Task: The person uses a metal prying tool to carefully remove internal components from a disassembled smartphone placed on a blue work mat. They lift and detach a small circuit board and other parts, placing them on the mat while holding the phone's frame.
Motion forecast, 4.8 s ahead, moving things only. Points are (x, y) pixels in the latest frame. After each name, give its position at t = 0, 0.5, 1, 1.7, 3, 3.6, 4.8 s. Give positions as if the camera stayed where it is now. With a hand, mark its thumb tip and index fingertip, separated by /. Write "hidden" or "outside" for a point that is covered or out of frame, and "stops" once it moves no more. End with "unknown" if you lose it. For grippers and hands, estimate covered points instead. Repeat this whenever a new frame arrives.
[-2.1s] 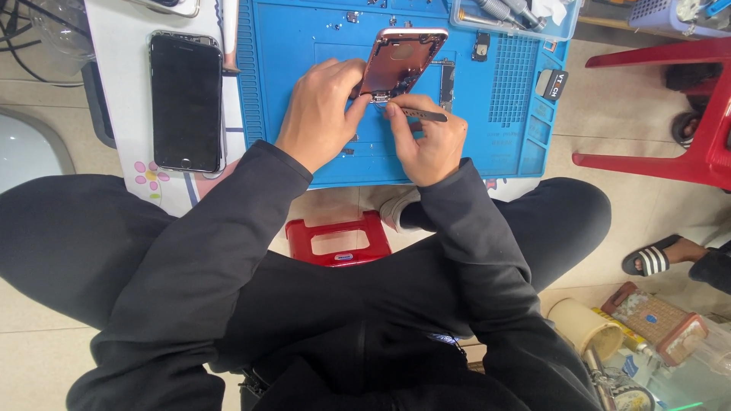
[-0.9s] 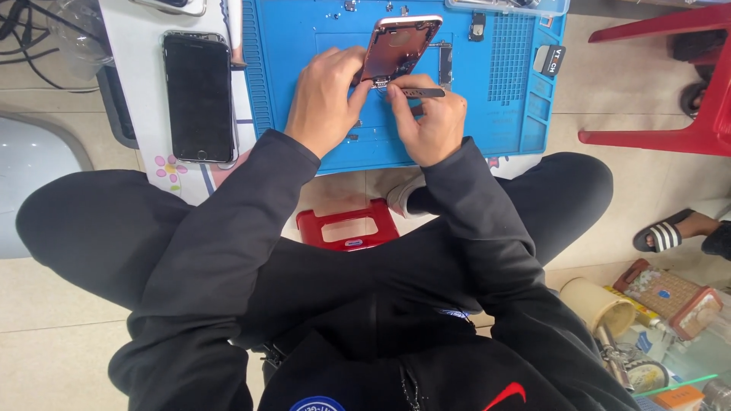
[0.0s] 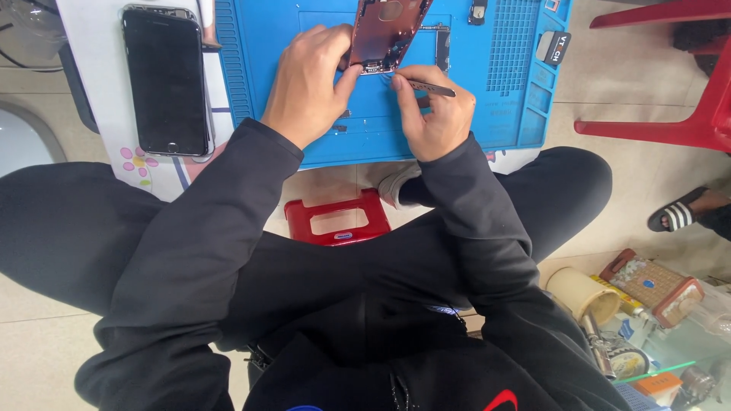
curved metal tweezers: (421, 85) (413, 86) (427, 86) (427, 99) (424, 130) (418, 143) (421, 133)
left hand: (356, 65)/(349, 61) (357, 64)/(350, 61) (356, 64)/(349, 63) (359, 64)/(350, 56) (358, 65)/(349, 57) (358, 62)/(349, 55) (359, 64)/(352, 46)
right hand: (399, 78)/(398, 75) (395, 79)/(393, 76) (402, 79)/(396, 84) (402, 98)/(399, 101) (401, 130)/(399, 127) (394, 144)/(395, 143) (396, 135)/(397, 131)

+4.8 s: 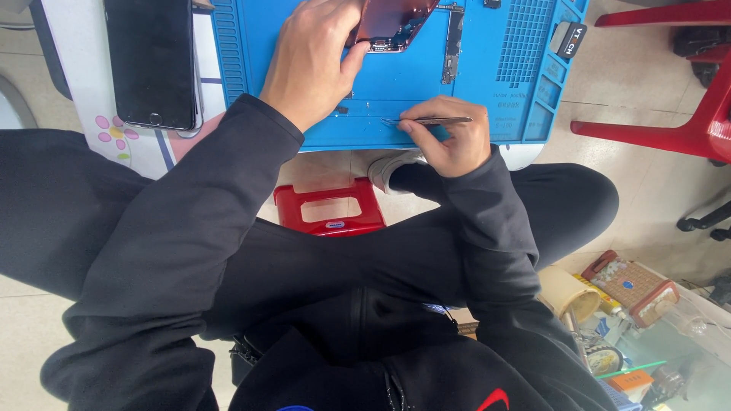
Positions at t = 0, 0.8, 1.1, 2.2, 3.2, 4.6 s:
curved metal tweezers: (429, 121) (427, 122) (432, 120) (422, 69) (443, 65) (415, 84)
left hand: (368, 42)/(362, 21) (369, 41)/(363, 20) (368, 41)/(361, 23) (366, 41)/(358, 34) (372, 40)/outside (377, 50)/(359, 33)
right hand: (402, 121)/(404, 117) (400, 121)/(399, 120) (404, 119)/(404, 116) (395, 62)/(394, 56) (417, 56)/(411, 57) (437, 65)/(419, 59)

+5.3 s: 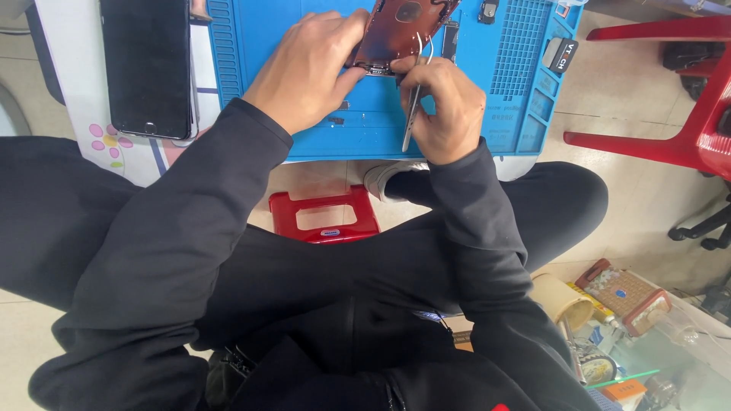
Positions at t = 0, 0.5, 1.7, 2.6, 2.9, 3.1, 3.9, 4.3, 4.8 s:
rose-gold phone housing: (402, 30) (407, 35) (410, 30) (407, 29) (409, 30) (410, 30) (407, 29) (388, 12) (304, 37)
curved metal tweezers: (413, 98) (406, 112) (383, 100) (388, 101) (385, 103) (385, 101) (413, 103) (433, 109) (462, 89)
black charging-port flex cable: (389, 70) (385, 86) (370, 104) (378, 101) (377, 101) (376, 100) (400, 105) (417, 101) (425, 70)
left hand: (362, 74)/(364, 27) (357, 70)/(374, 29) (350, 70)/(370, 43) (354, 72)/(372, 33) (349, 69)/(372, 35) (352, 72)/(373, 36) (350, 68)/(374, 32) (351, 71)/(362, 25) (281, 93)/(285, 57)
right hand: (422, 81)/(407, 94) (405, 92)/(396, 108) (367, 73)/(373, 94) (375, 73)/(378, 97) (376, 74)/(377, 95) (377, 71)/(377, 93) (389, 78)/(404, 95) (392, 99)/(429, 89) (433, 67)/(463, 61)

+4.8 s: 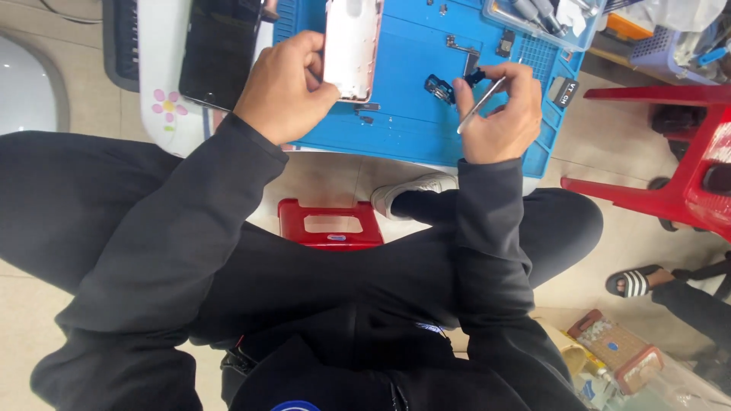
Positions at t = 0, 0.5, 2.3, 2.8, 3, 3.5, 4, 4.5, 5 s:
rose-gold phone housing: (352, 46) (325, 67) (346, 45) (346, 45) (346, 45) (346, 45) (377, 63) (368, 52) (420, 35)
curved metal tweezers: (483, 102) (486, 110) (554, 103) outside outside (545, 27) (567, 55) (541, 65) (537, 66)
black charging-port flex cable: (450, 88) (447, 100) (649, 1) stops
left hand: (329, 84)/(336, 56) (295, 103)/(295, 77) unknown
right hand: (460, 82)/(487, 77) (470, 83)/(492, 83) (543, 81)/(545, 87) outside outside (530, 20)/(517, 23) (560, 42)/(543, 48) (535, 53)/(517, 58) (525, 56)/(519, 53)

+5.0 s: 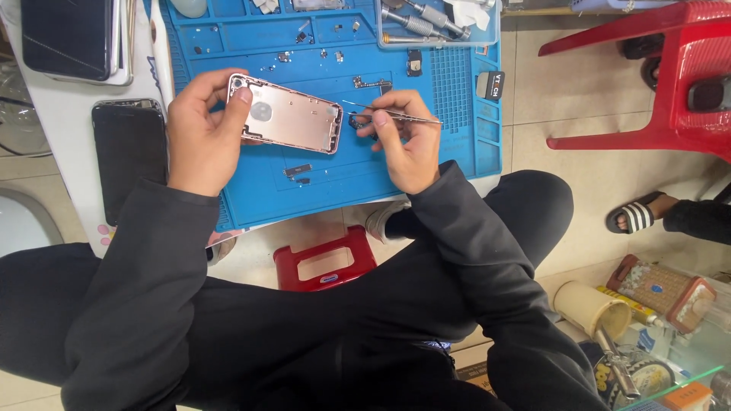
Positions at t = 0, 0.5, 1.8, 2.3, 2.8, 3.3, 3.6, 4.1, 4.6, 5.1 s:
rose-gold phone housing: (286, 114) (284, 115) (284, 115) (283, 111) (288, 124) (282, 113) (283, 110) (279, 103) (275, 108) (236, 90)
curved metal tweezers: (396, 115) (392, 124) (406, 118) (438, 96) (436, 96) (430, 103) (423, 106) (421, 106) (418, 109) (396, 122)
left hand: (245, 92)/(246, 74) (249, 96)/(245, 77) (261, 108)/(249, 75) (259, 104)/(248, 76) (261, 119)/(263, 115) (259, 117)/(259, 113) (256, 112)/(263, 103) (253, 106)/(257, 85) (250, 105)/(255, 83) (201, 83)/(200, 54)
right hand: (378, 113)/(376, 107) (370, 121)/(364, 126) (387, 110)/(383, 114) (418, 88)/(417, 86) (415, 89)/(414, 89) (411, 94)/(408, 95) (401, 99)/(399, 100) (400, 101)/(398, 100) (397, 103)/(395, 103) (379, 122)/(381, 124)

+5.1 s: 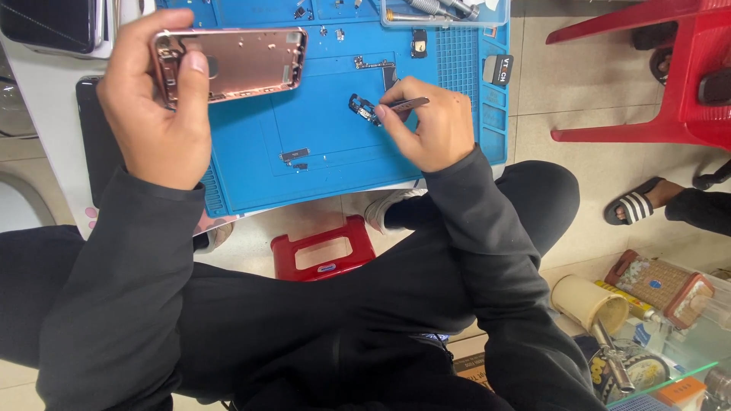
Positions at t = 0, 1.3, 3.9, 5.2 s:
rose-gold phone housing: (231, 65) (176, 47) (225, 73) (289, 86)
curved metal tweezers: (400, 105) (344, 109) (343, 142) (396, 98)
black charging-port flex cable: (369, 111) (294, 87) (253, 132) hidden
left hand: (192, 55)/(190, 23) (122, 33)/outside (187, 45)/(186, 54) (257, 79)/(256, 66)
right hand: (382, 104)/(384, 107) (319, 110)/(319, 107) (319, 149)/(320, 149) (376, 87)/(371, 78)

